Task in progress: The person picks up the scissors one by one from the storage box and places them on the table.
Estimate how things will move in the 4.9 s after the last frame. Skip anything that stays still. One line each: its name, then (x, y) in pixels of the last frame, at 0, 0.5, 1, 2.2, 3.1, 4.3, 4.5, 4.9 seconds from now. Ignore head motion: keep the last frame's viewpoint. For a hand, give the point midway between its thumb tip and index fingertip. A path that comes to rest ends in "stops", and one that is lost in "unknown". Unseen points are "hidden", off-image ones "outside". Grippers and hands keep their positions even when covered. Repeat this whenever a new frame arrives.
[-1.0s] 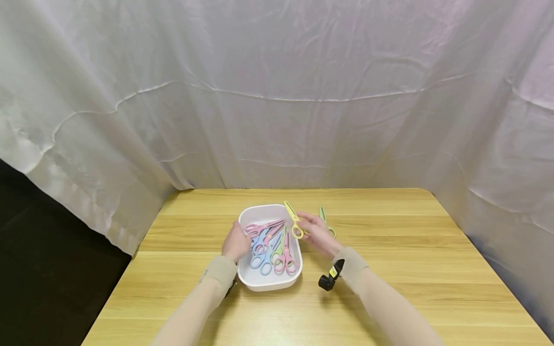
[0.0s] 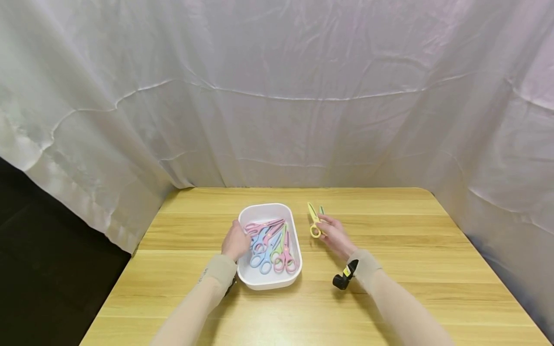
yellow craft scissors: (315, 220) (326, 220) (337, 218) (352, 221) stops
right hand: (318, 220) (327, 220) (337, 218) (353, 220) (352, 222) (352, 226) stops

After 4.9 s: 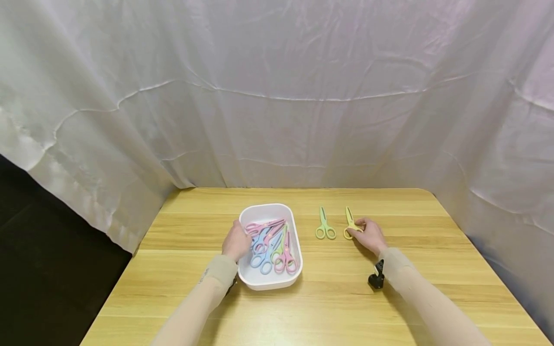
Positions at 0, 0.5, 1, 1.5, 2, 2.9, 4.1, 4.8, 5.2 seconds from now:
right hand: (353, 227) (354, 227) (352, 228) (353, 228) (353, 227) (353, 220) (327, 213) (304, 209) (288, 207)

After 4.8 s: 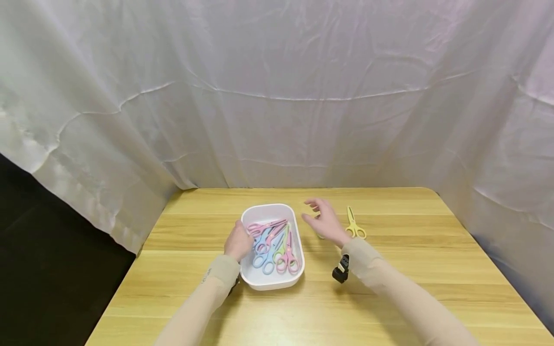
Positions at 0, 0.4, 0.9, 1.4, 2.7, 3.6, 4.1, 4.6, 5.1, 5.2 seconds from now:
pink craft scissors: (264, 226) (264, 226) (264, 226) (264, 226) (260, 228) (261, 227) (262, 224) (264, 220) (263, 215) (264, 213)
right hand: (305, 209) (290, 207) (271, 210) (262, 217) (261, 230) (264, 228) (264, 224) (264, 222) (259, 216) (259, 215)

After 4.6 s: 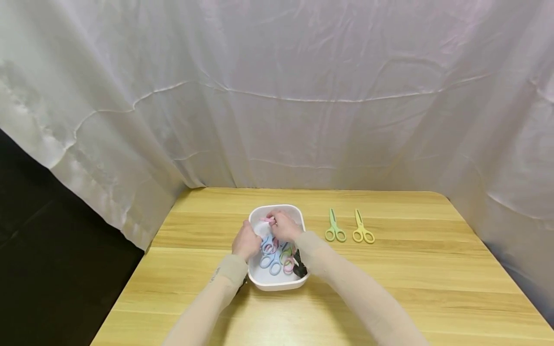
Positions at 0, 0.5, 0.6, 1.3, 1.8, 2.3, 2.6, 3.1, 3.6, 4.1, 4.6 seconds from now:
pink craft scissors: (272, 220) (272, 215) (272, 213) (279, 206) (283, 205) (285, 209) (288, 213) (288, 216) (293, 214) (298, 215) (304, 215)
right hand: (271, 223) (267, 217) (267, 215) (276, 212) (277, 210) (276, 212) (277, 214) (284, 208) (291, 208) (297, 208) (307, 205)

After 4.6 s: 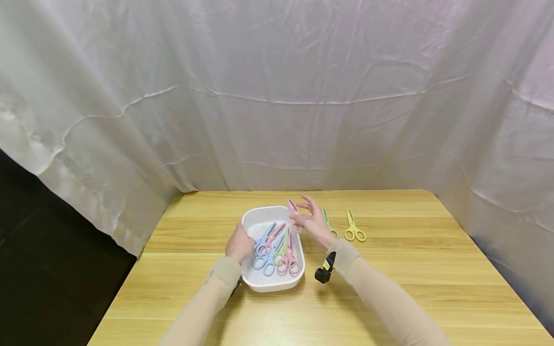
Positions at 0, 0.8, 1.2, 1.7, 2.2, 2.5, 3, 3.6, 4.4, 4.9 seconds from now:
pink craft scissors: (296, 215) (308, 215) (315, 217) (323, 219) (335, 218) (342, 218) (358, 219) (372, 220) (381, 222) (380, 223)
right hand: (299, 206) (309, 210) (314, 214) (323, 216) (335, 215) (342, 216) (357, 215) (373, 217) (382, 221) (381, 220)

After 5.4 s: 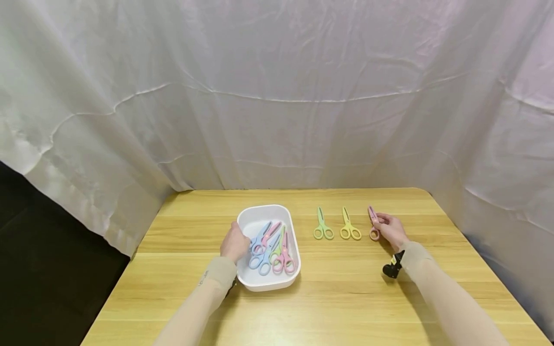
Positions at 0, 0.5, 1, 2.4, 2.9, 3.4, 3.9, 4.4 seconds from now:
right hand: (376, 218) (376, 219) (376, 220) (375, 225) (377, 224) (379, 215) (360, 203) (329, 206)

